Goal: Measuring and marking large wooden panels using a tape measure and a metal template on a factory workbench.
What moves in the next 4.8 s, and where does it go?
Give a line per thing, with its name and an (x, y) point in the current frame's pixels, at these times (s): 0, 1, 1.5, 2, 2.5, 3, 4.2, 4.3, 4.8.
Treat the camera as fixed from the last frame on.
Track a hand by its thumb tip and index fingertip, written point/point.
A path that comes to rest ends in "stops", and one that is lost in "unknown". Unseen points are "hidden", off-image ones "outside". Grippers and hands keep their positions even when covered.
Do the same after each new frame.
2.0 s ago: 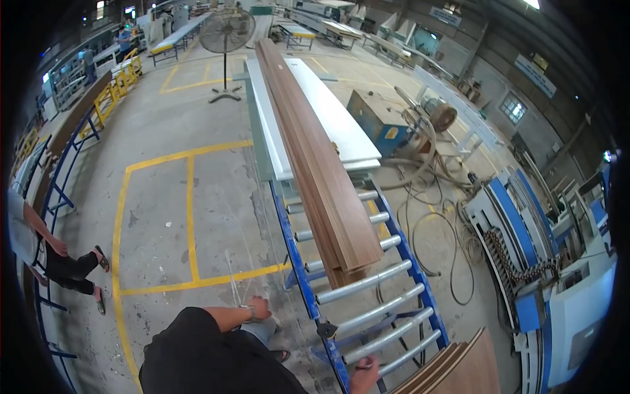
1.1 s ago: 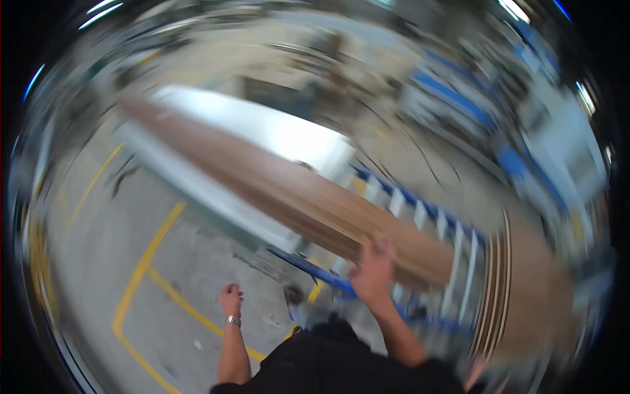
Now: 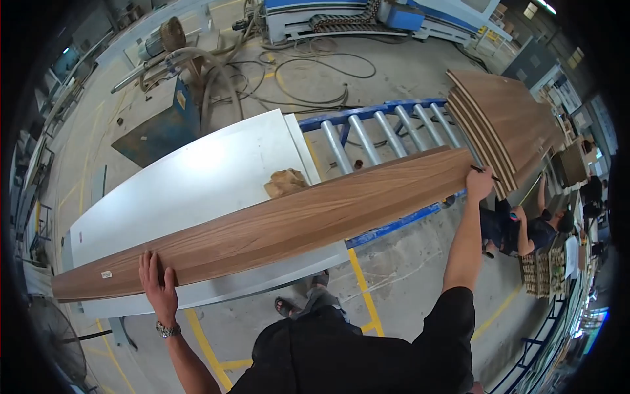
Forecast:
black pen: (483, 172) (349, 239) (348, 236) (350, 237) (350, 237) hidden (350, 238) stops
long narrow wooden plank: (271, 227) (288, 219) (289, 215) (292, 214) (297, 209) (291, 216) (297, 210) stops
left hand: (164, 270)/(152, 255) (186, 285)/(182, 242) stops
right hand: (475, 168)/(482, 168) (339, 223)/(369, 225) stops

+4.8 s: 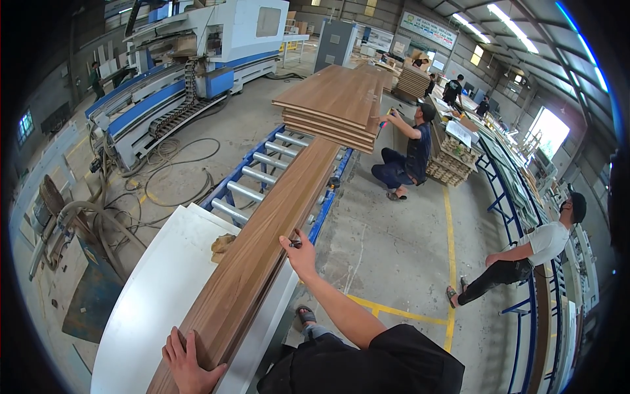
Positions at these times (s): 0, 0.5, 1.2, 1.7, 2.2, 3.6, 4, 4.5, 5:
black pen: (295, 243) (295, 243) (310, 248) (361, 267) (392, 278) (401, 172) (399, 141) (395, 134) (411, 129)
black and yellow tape measure: (334, 182) (334, 182) (334, 182) (334, 182) (334, 182) (373, 143) (365, 105) (354, 100) (348, 98)
long narrow wooden plank: (246, 268) (246, 269) (250, 269) (242, 249) (212, 261) (212, 261) hidden hidden hidden
left hand: (223, 369)/(191, 334) (223, 370)/(191, 336) (220, 366)/(191, 334) (223, 318)/(200, 313) (358, 243)/(356, 237) (377, 150)/(368, 146) (369, 109)/(361, 102) (355, 102)/(350, 96) (351, 103)/(344, 98)
right hand: (282, 237)/(296, 230) (281, 238)/(296, 230) (300, 247)/(311, 240) (357, 315)/(363, 325) (386, 274)/(385, 278) (398, 175)/(399, 175) (394, 140)/(394, 141) (392, 132)/(393, 134) (393, 129)/(393, 132)

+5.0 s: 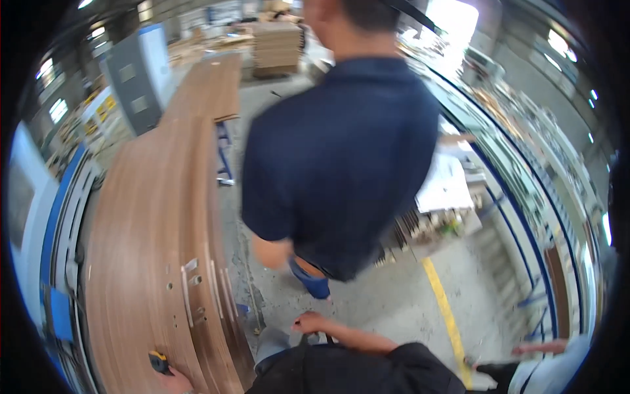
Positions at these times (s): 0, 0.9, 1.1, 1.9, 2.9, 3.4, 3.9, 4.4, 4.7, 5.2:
black pen: (336, 308) (373, 196) (368, 168) (388, 151) (417, 170) (416, 200) (414, 230) (452, 212) (408, 175) (280, 212)
metal mortise lock body: hidden hidden hidden hidden hidden hidden (421, 219) (453, 193) (383, 157) (244, 225)
printed drawing sheets: (444, 185) (444, 185) (444, 185) (444, 185) (439, 176) (427, 199) (418, 187) (414, 180) (416, 169) (416, 169)
left hand: (173, 369)/(156, 372) (262, 227)/(259, 221) (263, 247)/(259, 244) (263, 221)/(259, 223) (275, 204)/(275, 209) (362, 157)/(362, 154) (399, 158)/(395, 158) (387, 162)/(381, 159) (363, 159)/(361, 160) (238, 227)/(242, 225)
right hand: (290, 327)/(294, 324) (367, 193)/(370, 188) (365, 163)/(369, 159) (387, 148)/(401, 141) (421, 166)/(422, 160) (424, 228)/(422, 230) (420, 220)/(417, 223) (449, 203)/(447, 205) (396, 176)/(400, 169) (270, 220)/(265, 218)

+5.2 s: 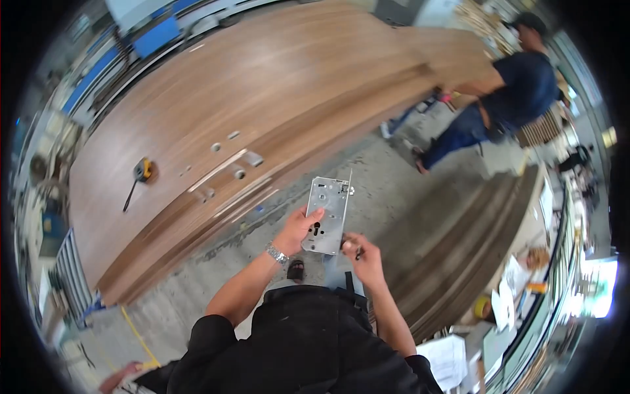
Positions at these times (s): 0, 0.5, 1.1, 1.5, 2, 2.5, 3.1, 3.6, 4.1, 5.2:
black pen: (358, 253) (316, 175) (265, 165) (268, 169) (267, 160) (253, 146) (251, 146) (249, 146) (251, 147) (253, 138)
metal mortise lock body: (328, 215) (282, 190) (228, 190) (228, 186) (228, 182) (221, 179) (218, 178) stops
left hand: (322, 210)/(328, 211) (251, 203)/(263, 202) (220, 214)/(226, 214) (214, 204)/(219, 208) (216, 215)/(202, 206) (208, 208)/(189, 181) (204, 203)/(190, 181) (202, 204)/(188, 181) (200, 201)/(188, 182) (200, 197)/(188, 181)
right hand: (343, 245)/(347, 235) (306, 166)/(307, 167) (254, 180)/(257, 171) (264, 183)/(259, 176) (261, 172)/(258, 165) (254, 168)/(237, 145) (255, 157)/(235, 145) (252, 159)/(234, 145) (253, 158)/(236, 145) (200, 160)/(191, 158)

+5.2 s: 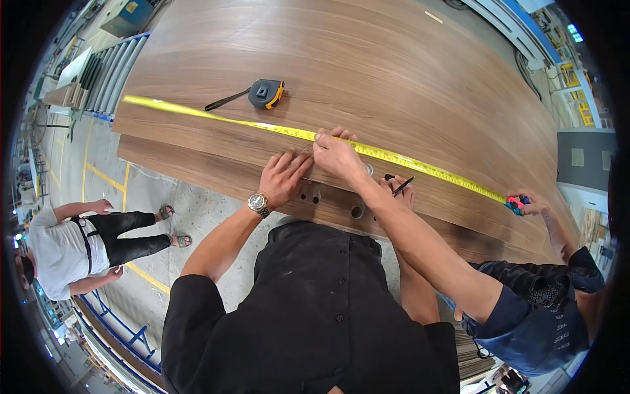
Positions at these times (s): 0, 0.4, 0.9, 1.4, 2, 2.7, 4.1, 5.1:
black pen: (401, 187) (400, 198) (397, 220) (394, 240) (404, 230) (398, 221) (402, 228) (403, 226)
black and yellow tape measure: (266, 94) (266, 94) (266, 94) (266, 94) (266, 94) (266, 87) (276, 210) (255, 192)
left hand: (305, 181)/(310, 159) (307, 178)/(312, 159) (308, 183)/(306, 166) (284, 188)/(283, 175) (282, 215)/(276, 200) (265, 96)/(250, 72) (264, 208)/(269, 183) (258, 194)/(245, 178)
right hand: (337, 137)/(332, 126) (345, 136)/(349, 130) (396, 215)/(409, 205) (387, 231)/(405, 226) (392, 223)/(400, 216) (387, 215)/(397, 211) (398, 218)/(404, 216) (397, 217)/(405, 215)

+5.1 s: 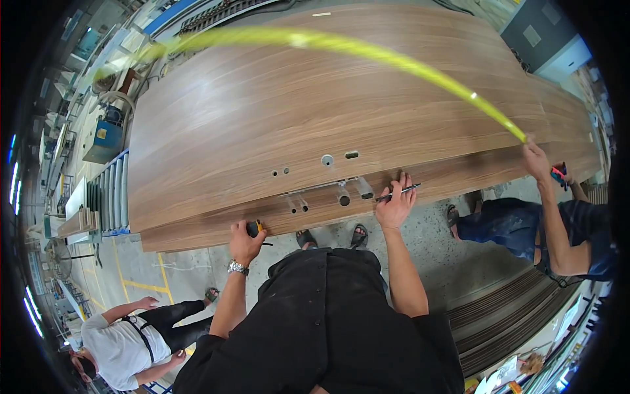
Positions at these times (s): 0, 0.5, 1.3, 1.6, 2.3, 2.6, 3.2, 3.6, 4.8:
black pen: (398, 192) (349, 226) (333, 228) (333, 227) (356, 221) (379, 223) (402, 241) (428, 274) outside
black and yellow tape measure: (254, 229) (287, 241) (306, 240) (307, 240) (270, 211) (213, 155) (223, 158) (239, 153) hidden
left hand: (263, 232)/(247, 224) (292, 241)/(288, 229) (313, 250)/(311, 232) (314, 249)/(312, 232) (276, 209)/(272, 197) (223, 154)/(205, 145) (228, 165)/(208, 166) (233, 173)/(226, 162) (340, 253)/(330, 239)
right hand: (388, 188)/(393, 182) (337, 216)/(338, 208) (318, 246)/(320, 234) (317, 244)/(323, 234) (342, 223)/(344, 211) (366, 222)/(368, 208) (390, 238)/(393, 234) (410, 266)/(414, 259) (441, 392)/outside

